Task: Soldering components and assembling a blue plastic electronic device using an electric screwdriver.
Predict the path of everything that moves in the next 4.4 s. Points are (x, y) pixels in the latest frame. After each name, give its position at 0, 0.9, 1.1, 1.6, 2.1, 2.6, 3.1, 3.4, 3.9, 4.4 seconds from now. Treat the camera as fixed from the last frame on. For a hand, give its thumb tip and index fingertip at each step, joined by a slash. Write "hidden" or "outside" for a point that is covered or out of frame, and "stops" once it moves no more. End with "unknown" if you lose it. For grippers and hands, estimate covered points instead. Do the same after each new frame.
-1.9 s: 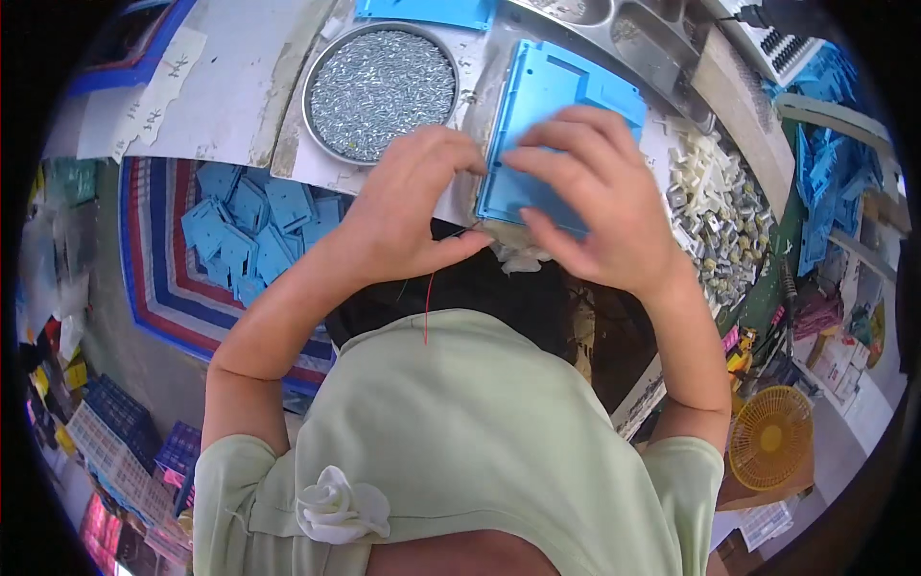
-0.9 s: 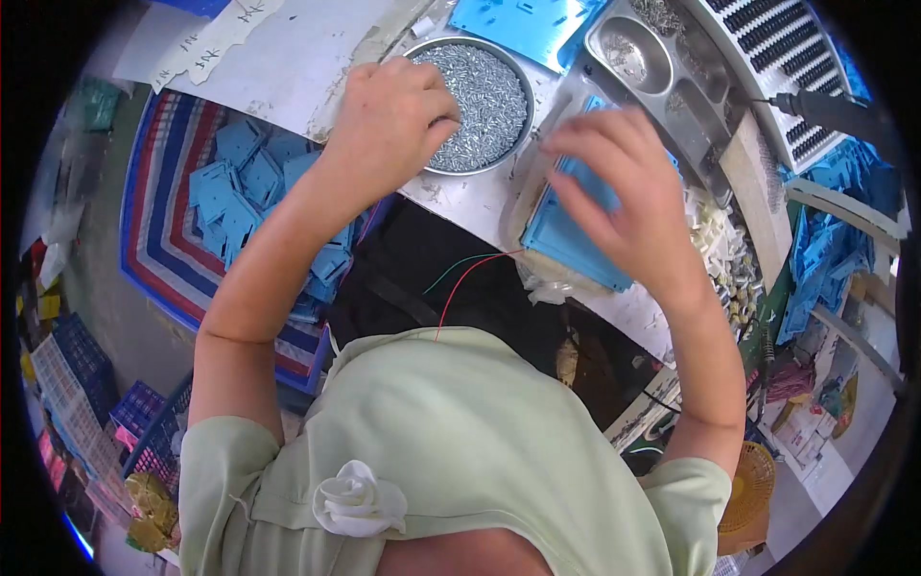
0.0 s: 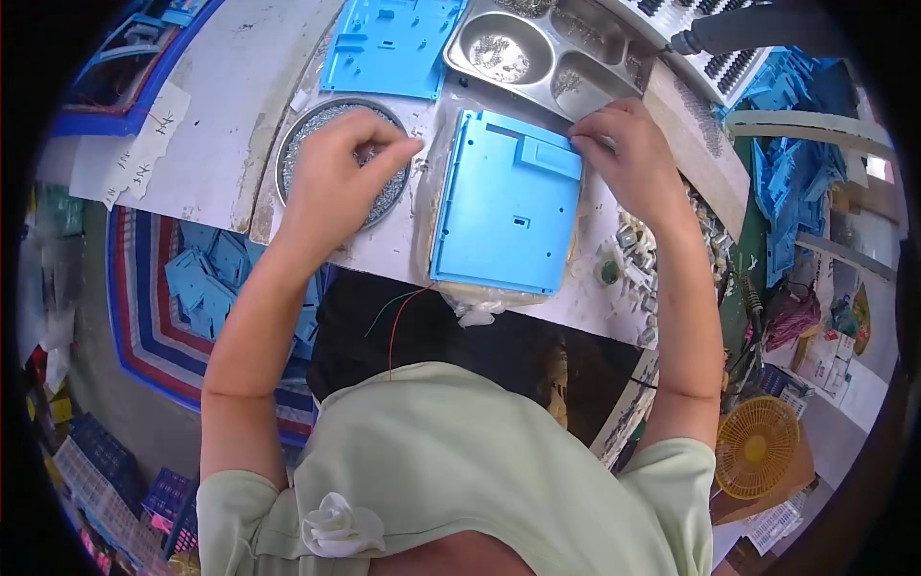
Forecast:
left hand: (407, 148)/(393, 150) (473, 139)/(438, 130) (428, 139)/(400, 133) (355, 159)/(341, 157) (318, 163)/(311, 163) (335, 174)/(325, 165) (370, 189)/(357, 186) (515, 247)/(516, 236) (504, 243)/(507, 227) (344, 163)/(338, 155)
right hand: (583, 140)/(579, 132) (572, 136)/(574, 123) (571, 124)/(576, 113) (492, 142)/(492, 132) (506, 140)/(498, 132) (385, 151)/(392, 148) (581, 208)/(589, 199) (564, 218)/(569, 205) (629, 208)/(633, 191) outside

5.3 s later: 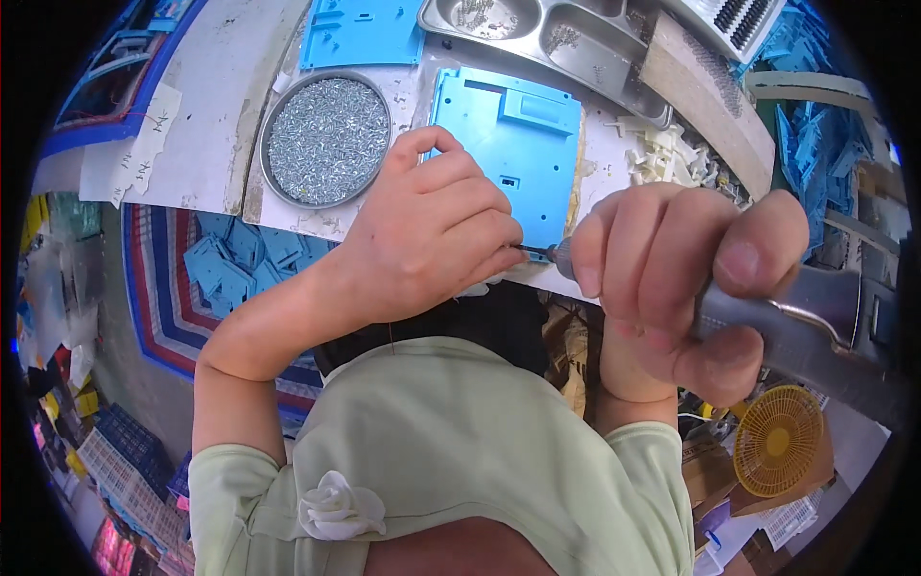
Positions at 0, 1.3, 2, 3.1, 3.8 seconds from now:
grey electric screwdriver: (770, 324) (712, 309) (791, 163) (760, 186) outside
left hand: (509, 253)/(504, 239) (491, 212)/(484, 201) (484, 220)/(472, 213) (490, 197)/(497, 175) (348, 150)/(343, 139)
right hand: (735, 413)/(750, 261) (556, 271)/(600, 226) (697, 98)/(702, 87) (731, 211)/(672, 82) outside

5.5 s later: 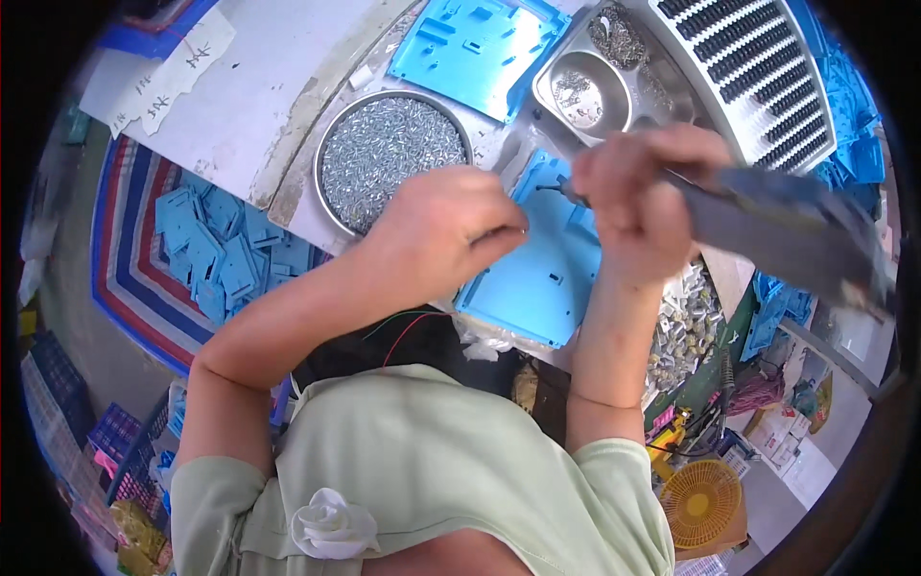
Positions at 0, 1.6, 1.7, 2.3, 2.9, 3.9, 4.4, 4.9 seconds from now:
closed blue plastic device: (538, 253) (538, 253) (538, 253) (538, 253) (538, 253) (538, 253) (543, 253) (216, 278)
grey electric screwdriver: (741, 213) (696, 386) (694, 387) (638, 425) (752, 395) (735, 338) (727, 404) (761, 365)
left hand: (510, 237)/(519, 223) (472, 288)/(475, 276) (473, 288)/(476, 277) (445, 318)/(456, 240) (521, 323)/(559, 311) (535, 296)/(579, 276) (563, 244)/(600, 213) (209, 297)/(216, 296)
right hand: (653, 196)/(659, 139) (621, 468)/(634, 354) (614, 469)/(630, 356) (487, 411)/(524, 362) (705, 443)/(756, 392) (703, 296)/(711, 285) (703, 382)/(719, 348) (738, 361)/(743, 323)

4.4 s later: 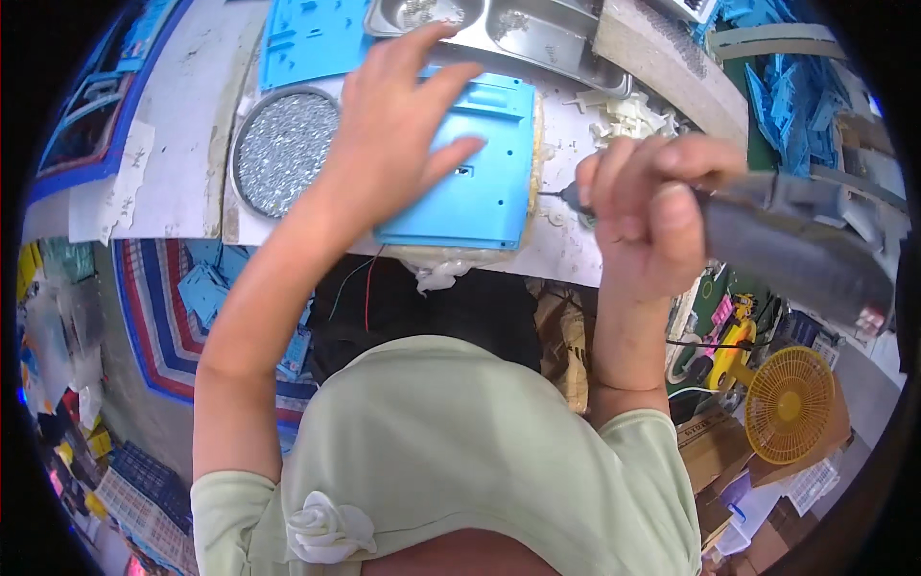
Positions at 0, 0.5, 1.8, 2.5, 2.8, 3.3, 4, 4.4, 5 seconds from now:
closed blue plastic device: (460, 161) (245, 325) hidden hidden hidden hidden hidden hidden hidden
grey electric screwdriver: (748, 238) (766, 171) hidden hidden outside stops
open blue device with circuit board: hidden outside (435, 150) (448, 160) (454, 158) (447, 160) (470, 153) stops
left hand: (469, 141)/(483, 92) (242, 342)/(250, 339) (463, 263)/(502, 236) (488, 261)/(498, 238) (423, 267)/(426, 252) (389, 309)/(386, 296) (403, 260)/(404, 244) (401, 253)/(402, 238) (394, 252)/(400, 231)
right hand: (661, 191)/(667, 141) (706, 147)/(691, 103) (496, 125)/(483, 129) (536, 316)/(502, 281) (473, 247)/(467, 225) (401, 257)/(402, 230) outside outside (527, 207)/(530, 194)

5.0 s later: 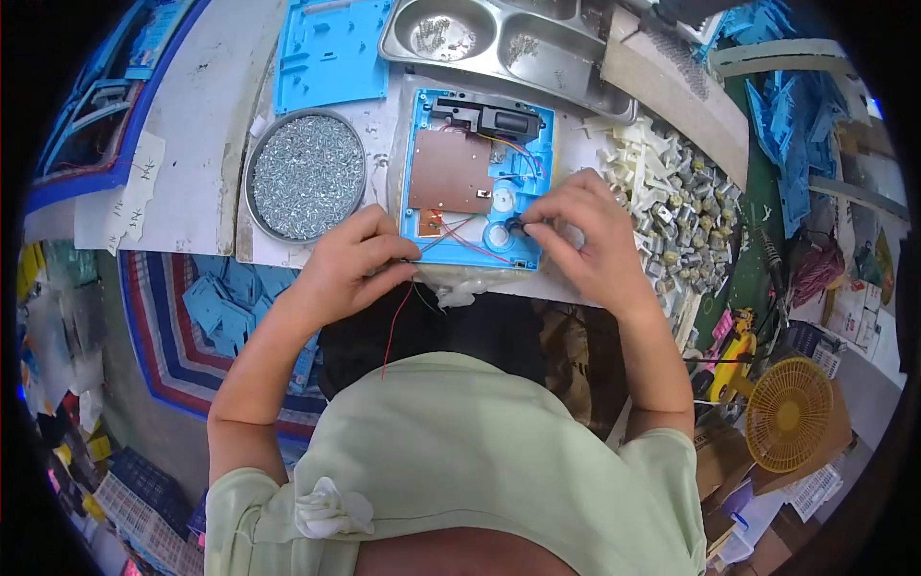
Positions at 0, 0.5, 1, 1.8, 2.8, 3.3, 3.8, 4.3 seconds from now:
white plastic latch piece: hidden hidden hidden (521, 230) (618, 275) (537, 207) (521, 202) (521, 201)
left hand: (405, 275)/(411, 255) (405, 274)/(411, 252) (447, 184)/(462, 166) (491, 244)/(494, 237) (521, 180)/(514, 170) (472, 182)/(471, 172) (485, 181)/(485, 173) (473, 181)/(471, 176)
right hand: (534, 230)/(537, 217) (507, 247)/(506, 229) (598, 139)/(596, 135) (534, 248)/(526, 222) (625, 293)/(605, 254) (557, 224)/(554, 197) (539, 219)/(535, 196) (547, 238)/(545, 200)

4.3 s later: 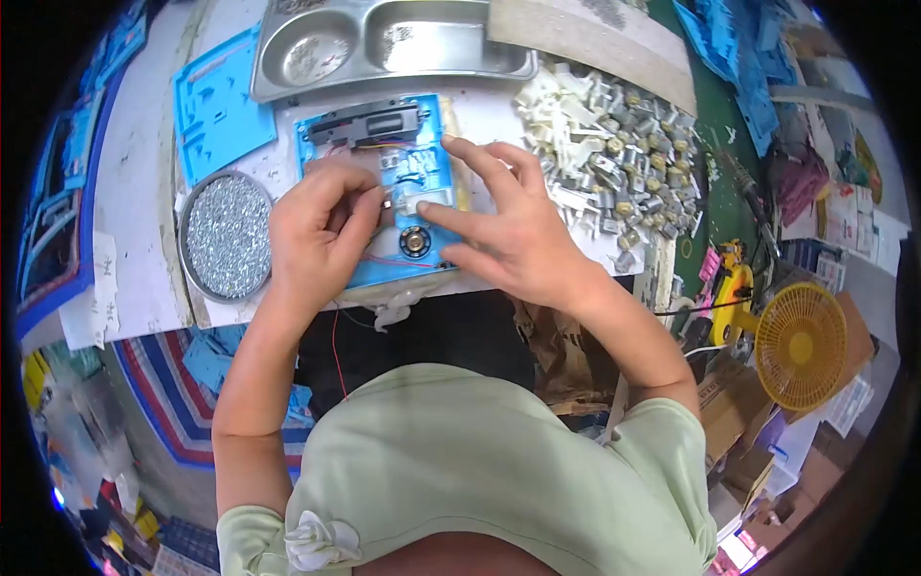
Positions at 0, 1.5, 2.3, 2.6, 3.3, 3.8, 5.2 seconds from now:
grey plastic button piece: hidden (601, 218) (582, 202) (540, 206) (463, 254) (465, 258) (481, 146)
left hand: (375, 195)/(371, 191) outside outside (472, 236)/(490, 223) (440, 287)/(436, 245) (443, 284)/(432, 255) (374, 196)/(396, 174)
right hand: (472, 229)/(454, 192) (593, 245)/(606, 179) (580, 223)/(583, 181) (554, 218)/(540, 185) (471, 284)/(449, 224) (464, 284)/(457, 234) (480, 172)/(486, 137)

